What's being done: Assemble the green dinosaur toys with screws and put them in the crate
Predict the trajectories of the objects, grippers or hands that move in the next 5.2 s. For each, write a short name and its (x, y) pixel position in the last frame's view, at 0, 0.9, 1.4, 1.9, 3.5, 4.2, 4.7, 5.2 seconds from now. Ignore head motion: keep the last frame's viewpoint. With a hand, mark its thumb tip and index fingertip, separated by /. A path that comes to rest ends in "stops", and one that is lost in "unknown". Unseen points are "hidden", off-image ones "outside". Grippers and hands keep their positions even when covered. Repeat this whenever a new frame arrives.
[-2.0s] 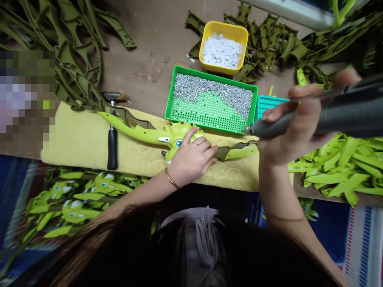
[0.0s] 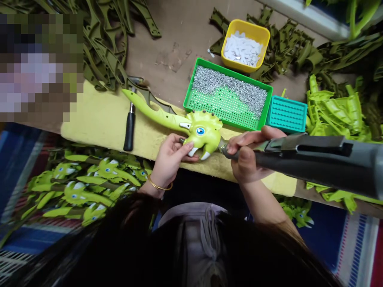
assembled green dinosaur toy: (202, 134) (208, 135) (207, 136) (208, 134) (206, 134) (209, 137) (209, 140) (206, 144)
grey electric screwdriver: (311, 159) (299, 74) (314, 104) (308, 78) (245, 145) (289, 69) (256, 86) (251, 95)
left hand: (198, 144)/(186, 143) (201, 145)/(191, 144) (202, 146)/(191, 144) (201, 146)/(191, 144) (204, 157)/(192, 145) (204, 156)/(197, 144) (206, 157)/(199, 144) (206, 159)/(199, 145)
right hand: (234, 154)/(266, 132) (257, 79)/(260, 77) (261, 105)/(282, 84) (264, 79)/(286, 59) (201, 144)/(218, 103) (255, 69)/(270, 54) (200, 112)/(213, 78) (192, 111)/(208, 81)

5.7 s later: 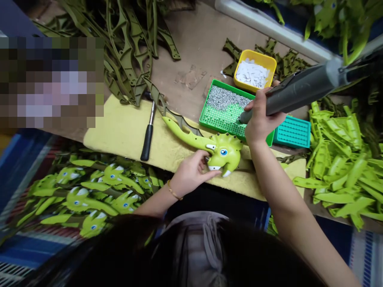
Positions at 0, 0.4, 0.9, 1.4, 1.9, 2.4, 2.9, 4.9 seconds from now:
assembled green dinosaur toy: (226, 153) (229, 154) (213, 152) (232, 156) (232, 156) (231, 158) (211, 160) (152, 150)
grey electric screwdriver: (296, 90) (321, 101) (263, 121) (296, 84) (287, 88) (326, 78) (220, 69) (317, 110)
left hand: (218, 171)/(208, 159) (198, 136)/(188, 134) (200, 140)/(191, 137) (196, 136)/(188, 135) (188, 131)/(181, 129) (190, 134)/(182, 129) (187, 132)/(180, 131) (146, 179)/(162, 173)
right hand: (258, 98)/(265, 93) (273, 102)/(297, 81) (210, 132)/(222, 108) (261, 85)/(273, 76) (251, 92)/(253, 81) (275, 83)/(284, 65) (166, 89)/(173, 61) (228, 164)/(225, 154)

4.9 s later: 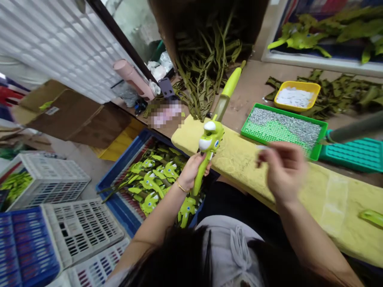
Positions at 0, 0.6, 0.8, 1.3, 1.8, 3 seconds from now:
assembled green dinosaur toy: (211, 139) (201, 138) (197, 137) (174, 156) (185, 172) (196, 167)
black-handled hammer: (206, 131) (206, 131) (206, 131) (207, 133) (237, 134) (220, 161)
small white plastic piece: (262, 148) (208, 144) (201, 143) hidden hidden hidden
left hand: (207, 152)/(212, 158) (198, 151)/(203, 157) (196, 149)/(200, 155) (175, 169)/(172, 170) (181, 185)/(174, 181) (192, 178)/(185, 173)
right hand: (261, 147)/(260, 143) (210, 147)/(211, 145) (203, 146)/(204, 144) (192, 145)/(199, 141) (240, 153)/(241, 140) (229, 176)/(222, 163)

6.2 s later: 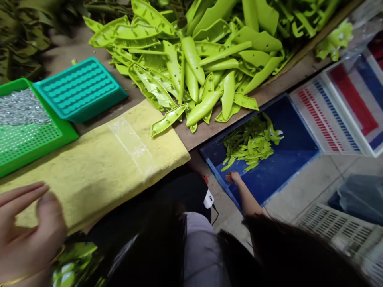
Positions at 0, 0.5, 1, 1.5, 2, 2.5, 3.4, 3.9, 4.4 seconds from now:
lime green dinosaur half shell: hidden hidden (233, 166) (119, 195) outside outside outside stops
empty teal tray used as lid: (81, 88) (81, 88) (81, 88) (81, 88) (72, 92) (44, 85) (104, 123) (104, 123) (80, 116)
teal tray of button batteries: hidden hidden hidden hidden hidden (24, 105) (87, 100) (69, 95) (56, 78)

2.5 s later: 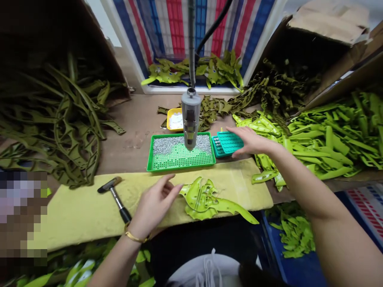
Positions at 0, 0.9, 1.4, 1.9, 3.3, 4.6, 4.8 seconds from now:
lime green dinosaur half shell: (208, 201) (209, 200) (209, 200) (209, 200) (214, 176) (211, 177) (213, 183)
empty teal tray used as lid: (230, 143) (238, 164) (238, 164) (227, 156) hidden hidden hidden
teal tray of button batteries: (218, 147) (224, 147) (223, 144) (232, 141) (229, 145) stops
left hand: (182, 186)/(176, 179) (232, 186)/(230, 181) (226, 179)/(228, 174) (224, 167)/(226, 164) (201, 175)/(197, 173) (199, 175)/(197, 173) (201, 182)/(190, 171)
right hand: (232, 158)/(225, 131) (232, 155)/(214, 135) (229, 157)/(214, 133) (237, 152)/(223, 127) (223, 152)/(223, 153) (223, 170)/(219, 159) (230, 180)/(222, 170)

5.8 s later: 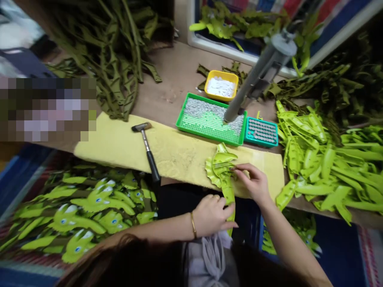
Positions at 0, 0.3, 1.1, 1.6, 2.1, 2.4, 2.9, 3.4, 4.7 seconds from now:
lime green dinosaur half shell: (222, 171) (229, 169) (238, 164) (236, 163) (236, 163) (239, 163) (241, 163) (234, 165) (231, 166)
long dark olive wing piece: hidden hidden hidden (126, 86) (177, 147) (197, 174) (191, 172) (194, 172) (193, 153)
left hand: (236, 220)/(231, 200) (227, 221)/(219, 200) (120, 116)/(117, 111) (140, 110)/(118, 102) (179, 158)/(172, 136) (217, 179)/(215, 163) (225, 175)/(228, 161) (227, 176)/(227, 162) (222, 167)/(229, 160)
right hand: (237, 172)/(236, 170) (239, 175)/(240, 174) (239, 179)/(241, 176) (237, 179)/(237, 177) (244, 176)/(246, 171) (249, 175)/(250, 171) (248, 177)/(248, 173) (239, 164)/(234, 158) (236, 165)/(233, 160)

